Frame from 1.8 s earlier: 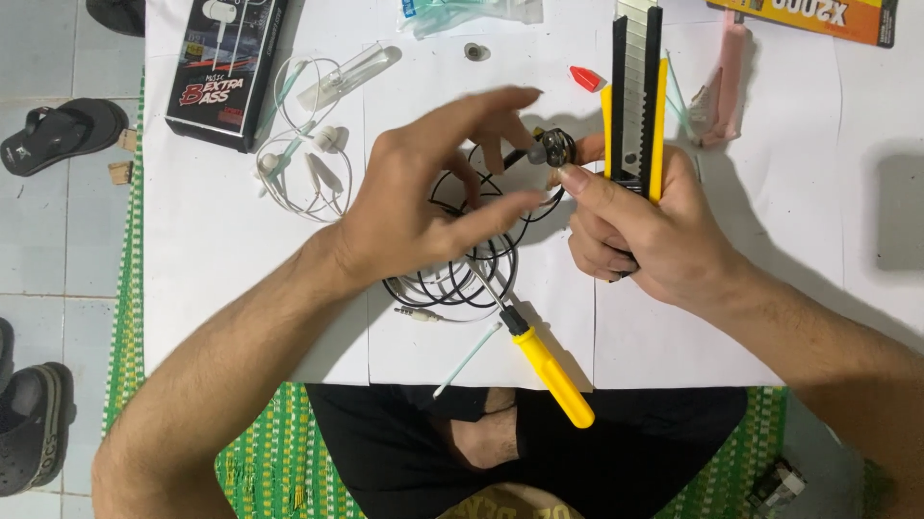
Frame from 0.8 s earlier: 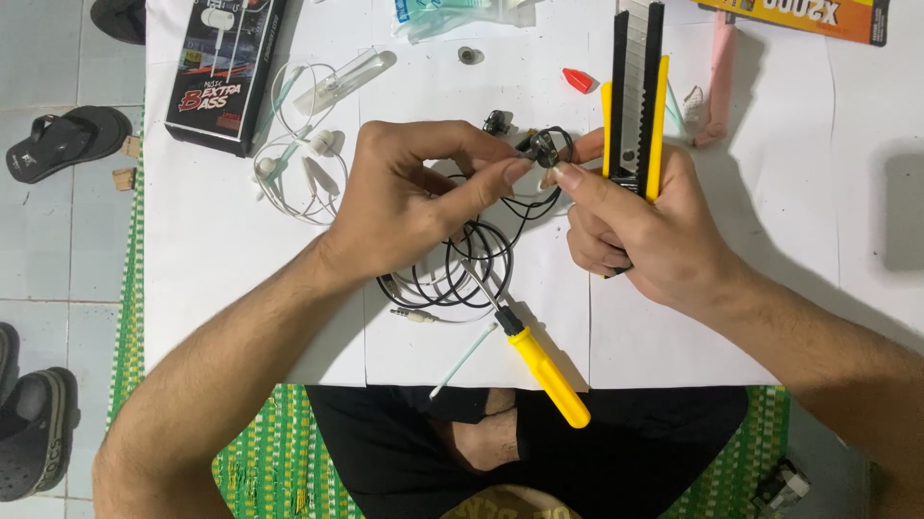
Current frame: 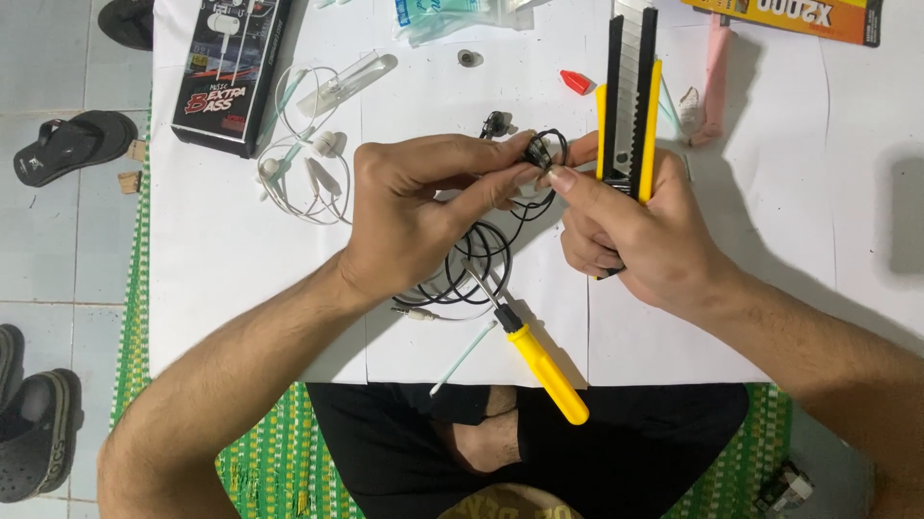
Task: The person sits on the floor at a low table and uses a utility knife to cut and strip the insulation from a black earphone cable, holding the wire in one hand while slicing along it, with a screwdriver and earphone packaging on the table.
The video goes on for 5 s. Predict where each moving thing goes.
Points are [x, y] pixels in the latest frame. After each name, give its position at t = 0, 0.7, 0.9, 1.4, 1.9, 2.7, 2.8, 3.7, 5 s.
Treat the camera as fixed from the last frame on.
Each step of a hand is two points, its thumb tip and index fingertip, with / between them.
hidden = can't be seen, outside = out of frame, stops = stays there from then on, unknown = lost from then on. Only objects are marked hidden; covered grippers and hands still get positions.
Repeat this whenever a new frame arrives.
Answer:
yellow and black utility knife: [627, 124] [629, 125] [627, 124] [624, 120] [625, 124] [624, 121] [625, 117] [620, 127] [566, 181]
left hand: [522, 184]/[521, 153] [521, 191]/[527, 135] [516, 188]/[520, 161] [513, 186]/[520, 136] [516, 184]/[522, 163] [507, 185]/[504, 137] [507, 184]/[518, 140] [514, 192]/[515, 146] [492, 155]/[487, 161]
right hand: [567, 187]/[559, 164] [571, 185]/[562, 163] [572, 179]/[564, 162] [570, 182]/[563, 157] [567, 185]/[563, 162] [566, 185]/[562, 162] [568, 182]/[565, 158] [560, 196]/[558, 175] [546, 211]/[578, 253]

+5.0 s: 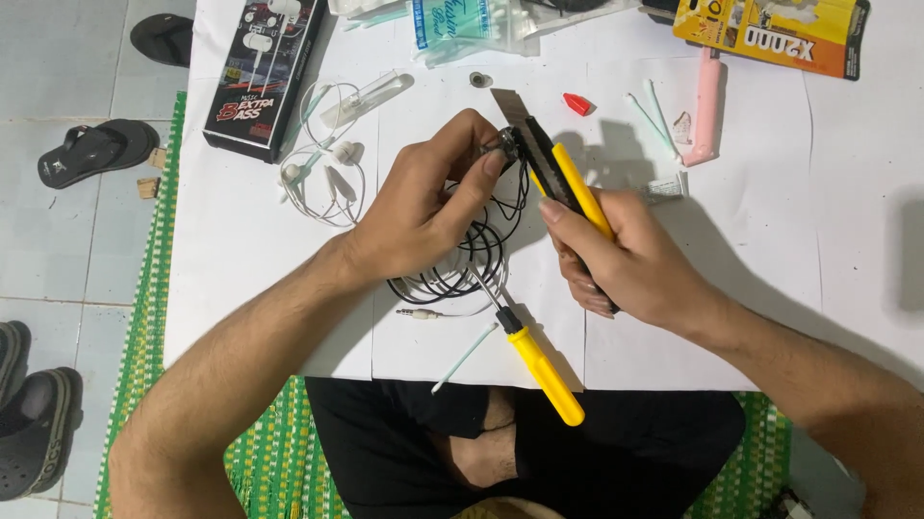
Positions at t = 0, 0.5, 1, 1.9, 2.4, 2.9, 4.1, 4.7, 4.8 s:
left hand: [499, 165]/[495, 171] [491, 150]/[489, 158] [483, 137]/[484, 149] [485, 138]/[497, 138] [491, 125]/[493, 116] [497, 119]/[496, 128] [495, 112]/[499, 121] [503, 127]/[505, 130] [499, 114]/[503, 123]
right hand: [546, 218]/[574, 257] [552, 218]/[572, 255] [550, 218]/[575, 257] [551, 204]/[576, 267] [553, 201]/[582, 253] [549, 207]/[572, 254] [546, 205]/[568, 252] stops

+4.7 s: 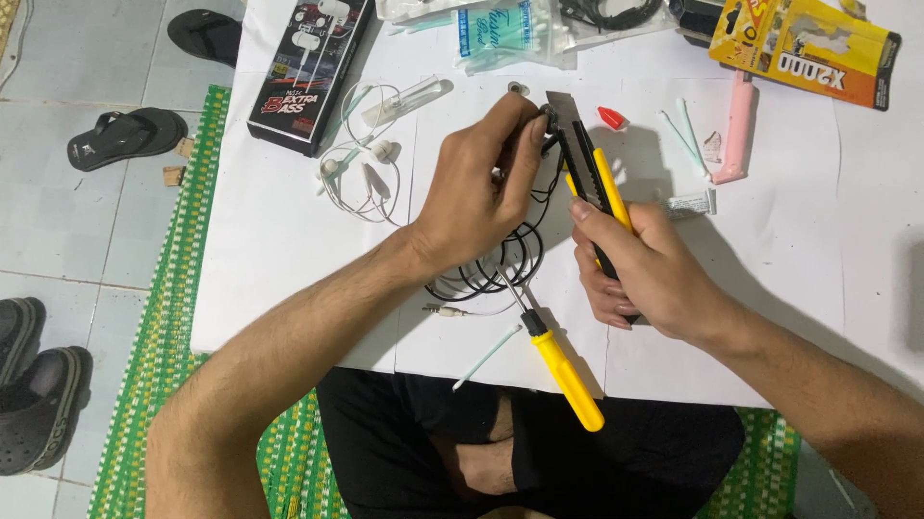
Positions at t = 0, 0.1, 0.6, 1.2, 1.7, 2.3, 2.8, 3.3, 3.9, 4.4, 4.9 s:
yellow and black utility knife: [593, 195] [591, 190] [597, 196] [601, 195] [597, 193] [593, 195] [596, 195] [595, 192] [603, 194] [628, 214] [649, 243]
left hand: [544, 133]/[544, 136] [542, 120]/[543, 130] [540, 118]/[545, 133] [551, 130]/[552, 141] [547, 128]/[549, 137] [543, 119]/[544, 130] [548, 122]/[545, 132] [547, 121]/[547, 136] [544, 116]/[543, 129] [534, 115]/[542, 130] [539, 128]/[544, 132]
right hand: [579, 209]/[597, 255] [576, 205]/[595, 252] [576, 207]/[596, 254] [579, 210]/[596, 257] [577, 210]/[599, 259] [575, 211]/[596, 260] [578, 210]/[596, 256] [577, 205]/[593, 253] [587, 203]/[598, 245] [639, 248]/[655, 211] unknown

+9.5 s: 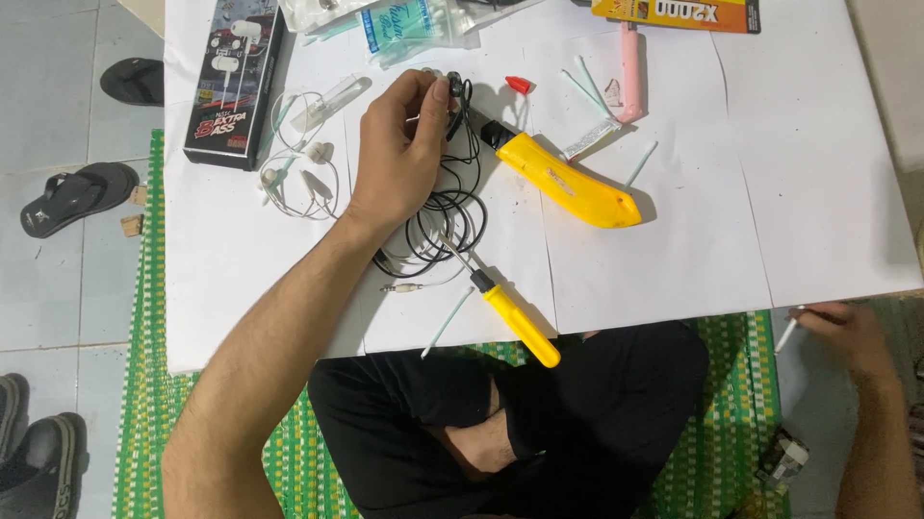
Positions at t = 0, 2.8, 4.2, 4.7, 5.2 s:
white cigarette: [787, 334] [614, 456] hidden hidden hidden
right hand: [801, 322]/[801, 311] [731, 492]/[716, 488] [857, 361]/[856, 389] unknown

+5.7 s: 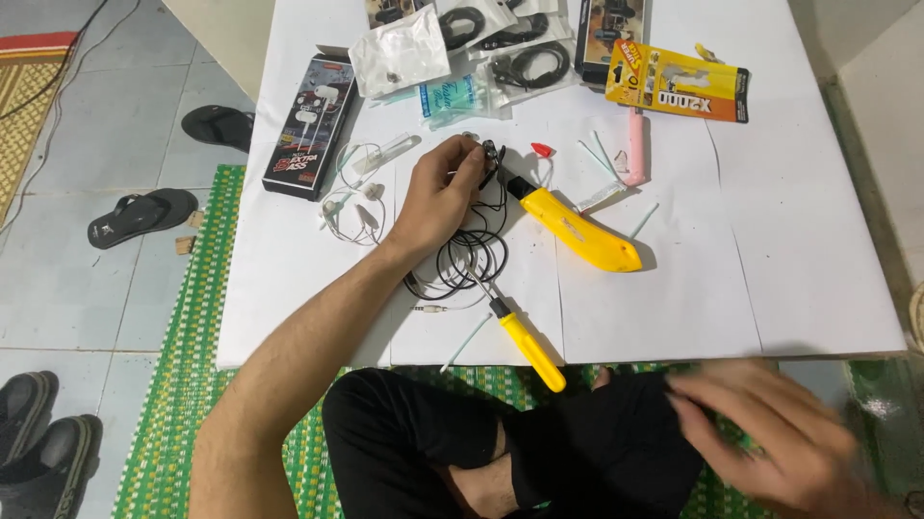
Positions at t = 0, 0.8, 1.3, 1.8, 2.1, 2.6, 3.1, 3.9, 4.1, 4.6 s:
yellow and black utility knife: [572, 228] [573, 203] [542, 241] [541, 245] stops
right hand: [689, 413]/[685, 385] [550, 182]/[572, 202] [522, 208]/[524, 244] stops

